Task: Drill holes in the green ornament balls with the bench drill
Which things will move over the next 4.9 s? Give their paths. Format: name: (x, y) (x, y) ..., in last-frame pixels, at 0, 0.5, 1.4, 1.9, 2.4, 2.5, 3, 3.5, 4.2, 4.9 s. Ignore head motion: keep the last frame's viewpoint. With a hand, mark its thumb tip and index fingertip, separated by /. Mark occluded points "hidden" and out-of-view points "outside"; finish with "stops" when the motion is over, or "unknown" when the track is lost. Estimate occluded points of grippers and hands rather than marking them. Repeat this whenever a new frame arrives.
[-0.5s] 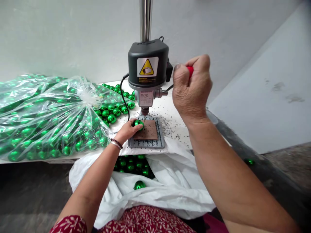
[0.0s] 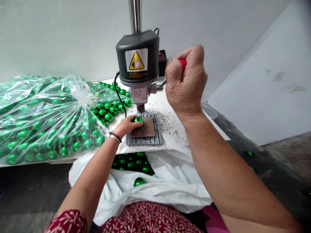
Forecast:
green ornament ball: (138, 122) (142, 124) (144, 124) (143, 124) (143, 124) (143, 124) (139, 154) hidden hidden hidden
green ornament ball: hidden hidden hidden hidden hidden hidden hidden (113, 120) (135, 123) (142, 123)
drill lever with red knob: (181, 65) (181, 66) (182, 89) (179, 99) (172, 115) (176, 109) (186, 70) (185, 75) (184, 61) (180, 45)
left hand: (143, 124)/(140, 119) (147, 129)/(143, 119) (148, 129)/(143, 118) (148, 129)/(144, 119) (148, 129)/(143, 119) (148, 129)/(143, 119) (129, 131)/(127, 124) (115, 124)/(115, 117) (139, 122)/(137, 119) (146, 127)/(142, 118)
right hand: (169, 58)/(176, 65) (169, 59)/(176, 64) (172, 86)/(176, 89) (171, 97)/(171, 100) (166, 110)/(167, 110) (168, 102)/(169, 104) (176, 68)/(177, 74) (175, 71)/(174, 77) (172, 58)/(177, 65) (171, 40)/(178, 49)

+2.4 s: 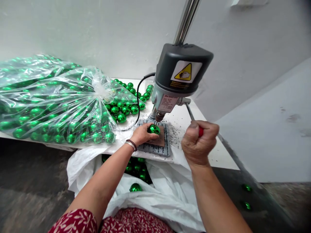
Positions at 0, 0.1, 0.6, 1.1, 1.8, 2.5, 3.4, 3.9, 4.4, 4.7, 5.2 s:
green ornament ball: (154, 130) (154, 130) (145, 159) hidden hidden hidden hidden hidden hidden hidden hidden
green ornament ball: hidden hidden hidden (124, 118) (148, 127) (153, 129) (154, 130) (154, 129) (154, 129) (149, 142) hidden
drill lever with red knob: (199, 131) (207, 126) (231, 90) (230, 95) (232, 80) (231, 64) (220, 112) (210, 123) (218, 113) (231, 82) (232, 82)
left hand: (158, 136)/(155, 125) (158, 136)/(155, 125) (140, 134)/(139, 126) (125, 123)/(127, 116) (152, 127)/(150, 123) (157, 134)/(154, 124) (157, 135)/(154, 124) (157, 135)/(154, 125) (157, 135)/(155, 127) (151, 149)/(153, 138) (126, 115)/(128, 108)
right hand: (194, 124)/(193, 124) (200, 117)/(199, 119) (220, 85)/(219, 91) (219, 88)/(215, 93) (218, 74)/(224, 83) (221, 56)/(229, 66) (210, 106)/(211, 109) (201, 114)/(202, 118) (206, 105)/(206, 108) (219, 73)/(222, 80) (216, 75)/(219, 80)

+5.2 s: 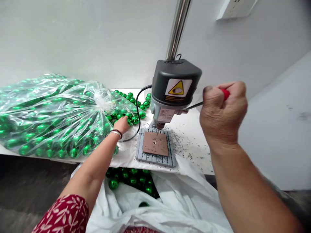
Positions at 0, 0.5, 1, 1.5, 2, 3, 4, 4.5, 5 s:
green ornament ball: (128, 121) (131, 127) (138, 136) (148, 136) (151, 138) (151, 137) (153, 137) (155, 139) (156, 140)
drill lever with red knob: (224, 95) (225, 96) (223, 99) (223, 98) (222, 97) (221, 97) (222, 96) (221, 101) (215, 124)
left hand: (128, 126)/(129, 118) (134, 128)/(131, 119) (136, 132)/(137, 132) (152, 139)/(149, 131) (156, 145)/(152, 132) (154, 137)/(151, 131) (157, 140)/(153, 132) (161, 144)/(156, 133) (160, 144)/(157, 134)
right hand: (208, 88)/(212, 93) (210, 88)/(213, 93) (207, 92)/(212, 97) (211, 87)/(212, 96) (211, 87)/(208, 94) (206, 86)/(218, 95) (213, 87)/(222, 97) (209, 92)/(213, 99) (205, 117)/(206, 120)

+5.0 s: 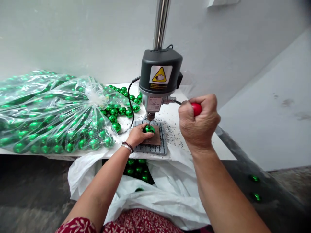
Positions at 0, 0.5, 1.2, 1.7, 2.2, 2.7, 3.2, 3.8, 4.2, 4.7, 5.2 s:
green ornament ball: (149, 131) (149, 130) (145, 139) hidden hidden hidden hidden hidden hidden hidden hidden
green ornament ball: (116, 127) (116, 127) (116, 127) (115, 128) (126, 125) (141, 128) (143, 127) (148, 130) (146, 128) (144, 128) (149, 130)
drill lever with red knob: (196, 109) (190, 121) (202, 80) (202, 81) (204, 84) stops
left hand: (152, 134)/(150, 126) (153, 135)/(151, 128) (149, 148)/(149, 136) (117, 130)/(116, 124) (127, 126)/(128, 120) (145, 129)/(139, 123) (147, 131)/(143, 122) (150, 135)/(148, 125) (149, 128)/(147, 125) (147, 127)/(145, 124) (152, 133)/(148, 124)
right hand: (187, 103)/(189, 106) (180, 114)/(184, 116) (189, 76)/(193, 80) (190, 76)/(194, 80) (190, 79)/(195, 83) (186, 79)/(196, 83) (191, 74)/(191, 82) (187, 76)/(196, 83) (190, 76)/(200, 84) stops

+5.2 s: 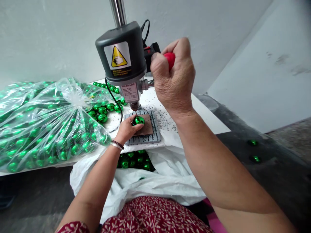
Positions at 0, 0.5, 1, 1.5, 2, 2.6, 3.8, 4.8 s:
green ornament ball: hidden (105, 140) (105, 140) (105, 140) (105, 140) (105, 140) (103, 140) (90, 130)
drill lever with red knob: (169, 61) (171, 73) (173, 76) (173, 89) (171, 101) (172, 80) (172, 65) (172, 70)
left hand: (142, 124)/(138, 116) (143, 126)/(140, 117) (144, 126)/(141, 119) (144, 127)/(140, 118) (143, 127)/(140, 118) (144, 127)/(140, 120) (102, 135)/(104, 129) (91, 130)/(86, 123)
right hand: (155, 54)/(165, 61) (158, 69)/(164, 73) (158, 78)/(163, 80) (160, 90)/(165, 91) (158, 97)/(163, 99) (159, 80)/(163, 84) (160, 67)/(163, 66) (158, 69)/(163, 69)

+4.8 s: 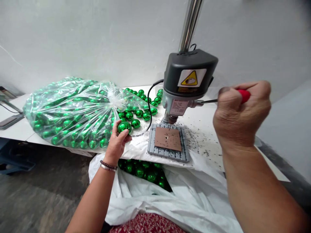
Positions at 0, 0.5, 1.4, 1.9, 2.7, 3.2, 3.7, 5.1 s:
green ornament ball: (124, 128) (149, 133) (164, 133) (167, 134) (168, 134) (168, 134) (160, 169) hidden
green ornament ball: hidden (128, 127) (128, 127) (128, 127) (128, 127) (128, 127) (128, 127) (158, 132)
drill lever with red knob: (243, 96) (241, 95) (240, 95) (241, 97) (233, 118) (237, 114) (246, 81) (242, 90)
left hand: (127, 128)/(122, 121) (152, 130)/(150, 126) (168, 137)/(165, 126) (173, 140)/(169, 128) (173, 141)/(168, 128) (173, 141)/(169, 128) (159, 154)/(159, 141) (162, 135)/(159, 127)
right hand: (225, 91)/(228, 92) (224, 88)/(229, 93) (225, 85)/(227, 92) (226, 87)/(228, 94) (219, 111)/(221, 115) (222, 105)/(223, 109) (223, 80)/(229, 83) (219, 83)/(230, 89)

